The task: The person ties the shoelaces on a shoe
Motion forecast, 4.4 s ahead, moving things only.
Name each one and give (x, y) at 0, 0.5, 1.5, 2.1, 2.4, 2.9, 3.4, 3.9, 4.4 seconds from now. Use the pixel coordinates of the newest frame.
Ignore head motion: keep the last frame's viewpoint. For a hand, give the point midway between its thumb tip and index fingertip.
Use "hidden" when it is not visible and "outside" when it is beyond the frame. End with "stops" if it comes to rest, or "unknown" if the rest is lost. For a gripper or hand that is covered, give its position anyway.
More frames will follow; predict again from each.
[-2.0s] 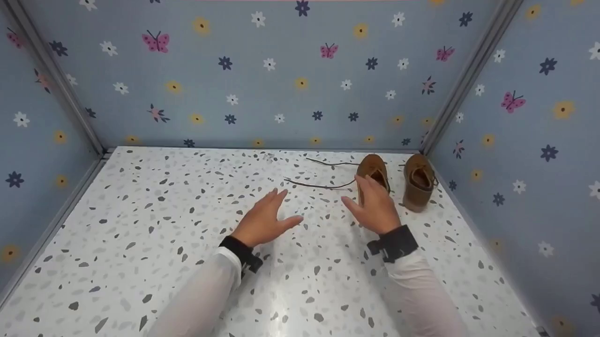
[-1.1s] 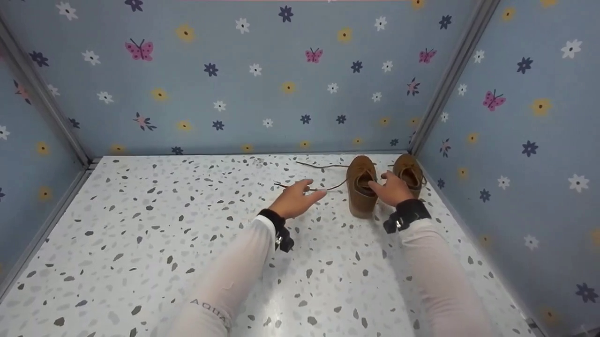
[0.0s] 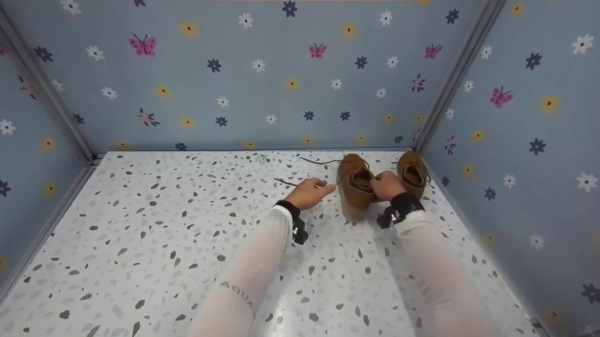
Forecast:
brown suede shoe: (354, 186) (332, 184) (296, 194) (284, 202) (281, 206) (279, 219) stops
brown shoelace: (330, 167) (321, 166) (289, 182) (281, 187) (281, 189) (299, 197) (279, 204) (277, 204) (271, 202)
left hand: (323, 181) (314, 181) (288, 196) (273, 204) (268, 208) (264, 217) (267, 217) (258, 197) (245, 185)
right hand: (366, 179) (343, 183) (305, 193) (287, 178) (290, 175) (323, 167) (292, 211) stops

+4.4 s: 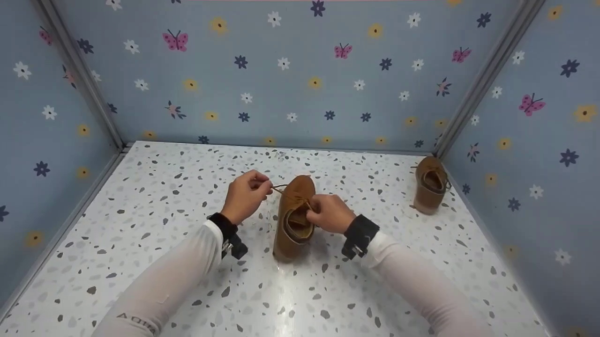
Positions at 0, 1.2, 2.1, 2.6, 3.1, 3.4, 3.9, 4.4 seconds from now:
brown suede shoe: (295, 218) (293, 232) stops
brown shoelace: (291, 197) (283, 207) (293, 213) (293, 211) (294, 211) (296, 210) (300, 207) (301, 207)
left hand: (265, 179) (245, 176) (247, 179) (254, 175) (268, 165) (285, 167) (300, 174) (291, 182)
right hand: (306, 210) (300, 217) (320, 203) (330, 178) (328, 168) stops

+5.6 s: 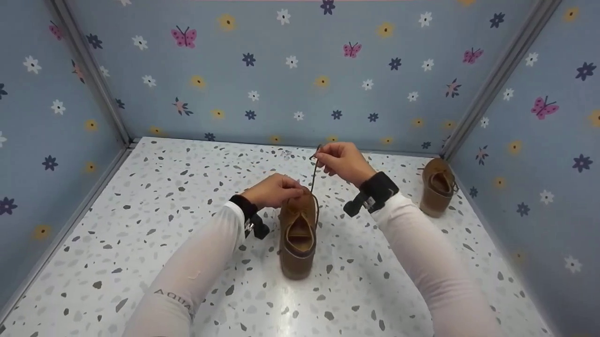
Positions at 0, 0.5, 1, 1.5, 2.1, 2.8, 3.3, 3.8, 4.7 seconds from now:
right hand: (309, 154) (290, 158) (312, 163) (318, 190) (310, 215) (332, 200) (349, 205) (350, 202) (338, 191)

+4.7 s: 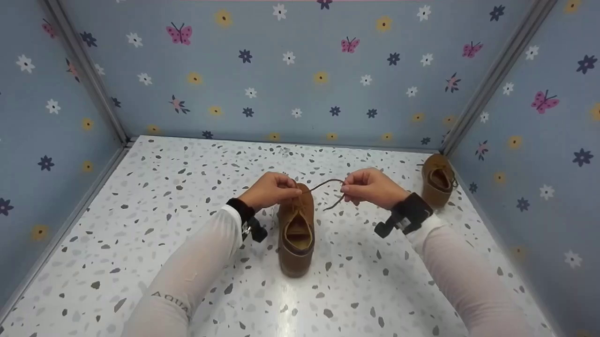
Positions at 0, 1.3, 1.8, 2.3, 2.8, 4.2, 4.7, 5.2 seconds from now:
brown shoelace: (309, 192) (304, 194) (301, 202) stops
left hand: (293, 189) (294, 188) (293, 188) (292, 188) (289, 189) (283, 197) stops
right hand: (337, 188) (310, 193) (302, 204) (298, 205) (295, 203) (298, 191) (288, 196) (295, 197)

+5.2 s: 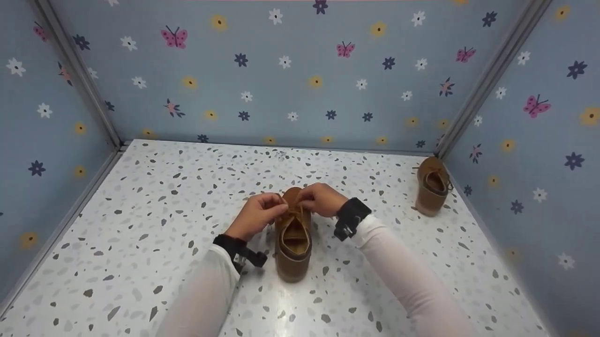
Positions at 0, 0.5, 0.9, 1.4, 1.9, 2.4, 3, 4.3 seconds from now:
left hand: (280, 203) (281, 201) (280, 200) (279, 200) (280, 200) (280, 199) (277, 195) (268, 184)
right hand: (291, 201) (312, 185) (328, 175) (338, 170) (339, 172) (339, 167) (318, 177) (335, 173)

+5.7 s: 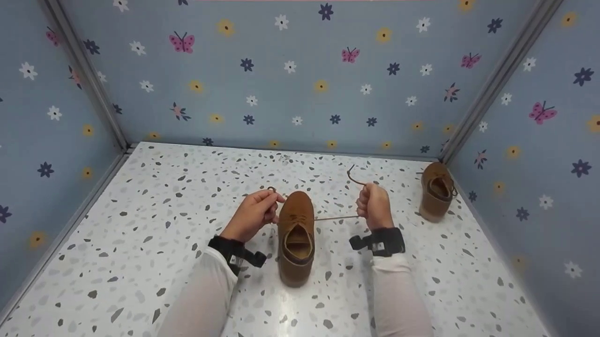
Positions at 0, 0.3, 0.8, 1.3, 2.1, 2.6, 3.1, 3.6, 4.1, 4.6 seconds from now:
left hand: (274, 194) (274, 195) (274, 195) (272, 193) (272, 200) (269, 196) (270, 193) (282, 188) (302, 190) (288, 198)
right hand: (361, 187) (362, 188) (363, 188) (350, 188) (336, 189) (341, 191) stops

